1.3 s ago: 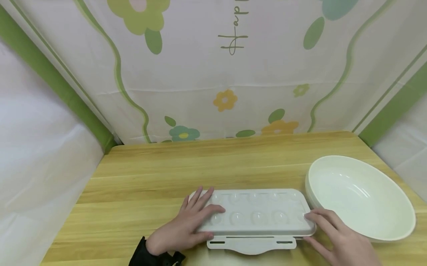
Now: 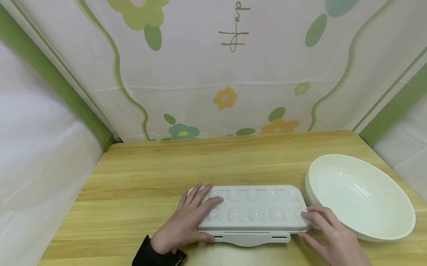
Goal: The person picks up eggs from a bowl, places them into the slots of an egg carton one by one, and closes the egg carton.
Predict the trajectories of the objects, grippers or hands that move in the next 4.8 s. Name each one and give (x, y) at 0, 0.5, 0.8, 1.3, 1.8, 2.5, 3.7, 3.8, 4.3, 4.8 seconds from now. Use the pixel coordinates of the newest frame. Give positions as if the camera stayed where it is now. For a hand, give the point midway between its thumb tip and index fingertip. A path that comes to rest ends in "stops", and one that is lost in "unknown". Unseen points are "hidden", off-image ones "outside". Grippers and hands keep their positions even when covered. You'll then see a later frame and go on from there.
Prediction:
left hand: (218, 222) (219, 221) (219, 221) (220, 222) (222, 222) (223, 220) (238, 218) (243, 219) (251, 219) (256, 218)

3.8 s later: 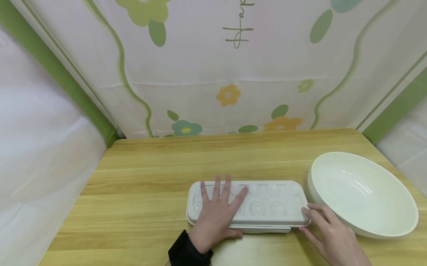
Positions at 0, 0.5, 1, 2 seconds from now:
left hand: (245, 214) (253, 214) (258, 213) (271, 213)

